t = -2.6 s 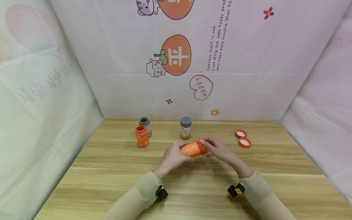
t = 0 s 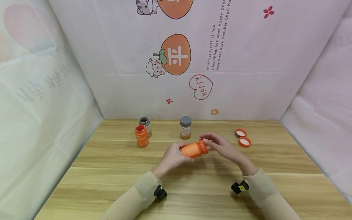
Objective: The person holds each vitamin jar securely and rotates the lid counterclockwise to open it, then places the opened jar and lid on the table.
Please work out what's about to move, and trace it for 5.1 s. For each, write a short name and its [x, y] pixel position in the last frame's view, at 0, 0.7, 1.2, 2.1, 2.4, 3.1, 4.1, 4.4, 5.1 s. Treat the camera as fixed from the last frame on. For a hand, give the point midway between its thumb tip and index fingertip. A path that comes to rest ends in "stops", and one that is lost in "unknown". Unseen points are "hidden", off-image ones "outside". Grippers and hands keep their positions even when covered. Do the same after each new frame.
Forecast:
orange vitamin jar: [191, 150] [191, 150] [191, 151] [191, 151] [191, 151] [191, 150] [189, 148] [188, 148] [184, 147]
left hand: [197, 153] [197, 153] [196, 153] [196, 153] [197, 153] [196, 153] [195, 151] [194, 150] [190, 149]
right hand: [206, 139] [204, 143] [204, 144] [204, 145] [205, 146] [207, 146] [209, 144] [210, 144] [213, 144]

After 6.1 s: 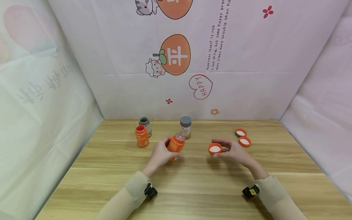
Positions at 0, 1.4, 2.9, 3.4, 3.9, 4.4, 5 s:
orange vitamin jar: [175, 146] [158, 144] [142, 145] [140, 146] [138, 147] stops
orange jar lid: [215, 149] [229, 149] [245, 149] [248, 151] stops
left hand: [181, 147] [164, 144] [147, 145] [145, 145] [143, 145] stops
right hand: [217, 148] [230, 148] [246, 148] [249, 150] [251, 152] stops

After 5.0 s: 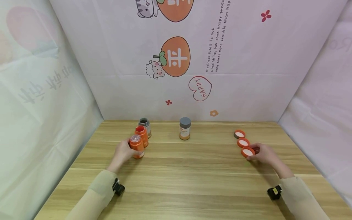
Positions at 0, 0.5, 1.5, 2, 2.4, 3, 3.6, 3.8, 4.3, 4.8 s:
left hand: [141, 147] [141, 146] [141, 146] [138, 151] [138, 155] [145, 158] [157, 155] [161, 154] [167, 150] [173, 142]
right hand: [252, 153] [252, 153] [253, 153] [259, 156] [260, 159] [254, 160] [241, 159] [237, 156] [229, 152] [225, 149]

